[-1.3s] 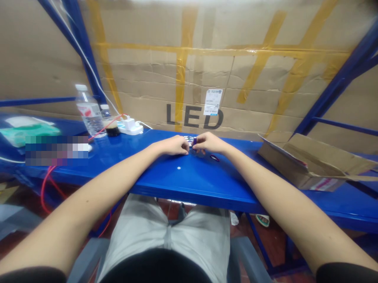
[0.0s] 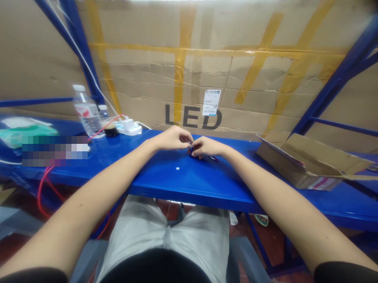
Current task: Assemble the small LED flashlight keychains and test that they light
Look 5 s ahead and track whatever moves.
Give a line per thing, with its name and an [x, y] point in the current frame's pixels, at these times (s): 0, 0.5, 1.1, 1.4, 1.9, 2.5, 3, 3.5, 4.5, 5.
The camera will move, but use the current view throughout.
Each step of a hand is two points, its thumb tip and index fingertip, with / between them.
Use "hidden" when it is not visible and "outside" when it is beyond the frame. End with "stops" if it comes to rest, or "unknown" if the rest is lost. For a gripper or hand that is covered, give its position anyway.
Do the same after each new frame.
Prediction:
blue mini flashlight body: [191, 149] [192, 147] [196, 148] [197, 147] [193, 135] [193, 137] [193, 139] [194, 141] [193, 137] [194, 140]
left hand: [187, 145]/[193, 145] [189, 148]/[194, 146] [191, 134]/[190, 133] [191, 131]/[192, 130] [192, 138]/[193, 138] [190, 135]/[187, 143] [192, 140]/[192, 142] [193, 141]/[191, 143] [194, 139]/[194, 139] [191, 138]/[194, 138]
right hand: [195, 156]/[191, 155] [194, 156]/[192, 155] [201, 142]/[197, 141] [198, 151]/[197, 152] [196, 134]/[195, 135] [197, 138]/[194, 139] [194, 140]/[197, 142] stops

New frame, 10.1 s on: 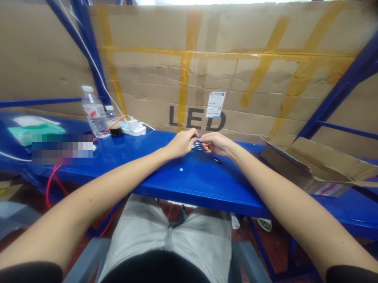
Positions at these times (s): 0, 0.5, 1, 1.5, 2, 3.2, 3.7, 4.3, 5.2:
right hand: [198, 142]/[204, 143] [199, 141]/[204, 141] [200, 140]/[203, 140] [199, 141]/[203, 141] [199, 140]/[203, 141] [200, 145]/[203, 148] [203, 146]/[205, 147] [204, 144]/[205, 145] [205, 142]/[213, 146]

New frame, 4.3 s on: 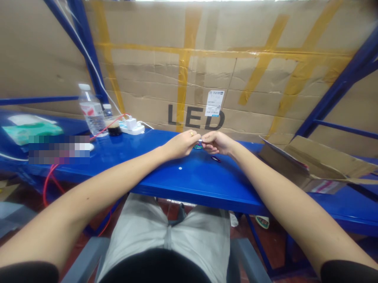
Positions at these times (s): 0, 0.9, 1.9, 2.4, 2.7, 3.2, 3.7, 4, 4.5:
blue mini flashlight body: [199, 141] [192, 137] [195, 139] [194, 137] [194, 136] [192, 134] stops
keychain clip with end cap: [216, 159] [216, 159] [203, 149] [201, 141] [201, 140] [200, 137] [200, 136] [199, 134] [200, 133]
left hand: [197, 142]/[196, 146] [195, 137]/[195, 138] [198, 142]/[196, 144] [196, 139]/[195, 141] [196, 137]/[193, 140] [196, 137]/[193, 139] [194, 135]/[195, 135] stops
right hand: [203, 142]/[204, 144] [204, 141]/[212, 145] [198, 147]/[201, 146] [201, 140]/[205, 138] [199, 139]/[206, 135] [197, 138]/[207, 135] [201, 137]/[205, 135] [203, 135]/[205, 135] [203, 133]/[206, 134]

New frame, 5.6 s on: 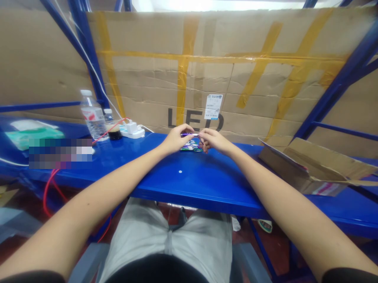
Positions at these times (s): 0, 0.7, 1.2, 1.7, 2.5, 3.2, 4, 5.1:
blue mini flashlight body: [192, 135] [194, 141] [196, 139] [188, 141] [191, 144] [190, 146] [192, 145] [193, 145]
keychain clip with end cap: [202, 141] [199, 148] [208, 150] hidden hidden [201, 159] hidden hidden
left hand: [194, 136]/[194, 133] [194, 141]/[199, 139] [196, 136]/[197, 134] [181, 116]/[196, 130] [178, 119]/[195, 131] stops
right hand: [197, 134]/[201, 138] [197, 144]/[196, 148] [197, 141]/[202, 143] [188, 145]/[186, 148] [188, 148]/[183, 142] [186, 154]/[193, 154] [191, 150]/[188, 147] [191, 150]/[188, 144]

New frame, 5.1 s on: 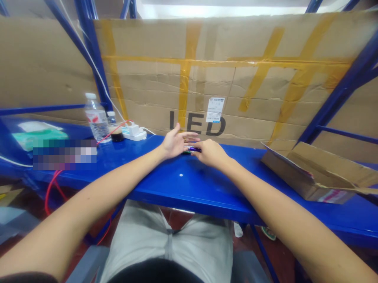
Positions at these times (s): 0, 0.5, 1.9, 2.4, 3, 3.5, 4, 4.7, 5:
left hand: [179, 122]/[198, 135] [177, 122]/[196, 133] [178, 122]/[196, 134] [179, 122]/[197, 135] [179, 122]/[198, 136] [180, 121]/[198, 136] [197, 150]/[195, 150] [188, 155]/[185, 155] [187, 155]/[183, 154]
right hand: [193, 154]/[189, 147] [193, 153]/[189, 147] [190, 151]/[188, 149] [190, 149]/[192, 148] [189, 150]/[190, 146] [189, 150]/[190, 146] [194, 154]/[196, 153] [202, 158]/[199, 156] [201, 157]/[199, 157]

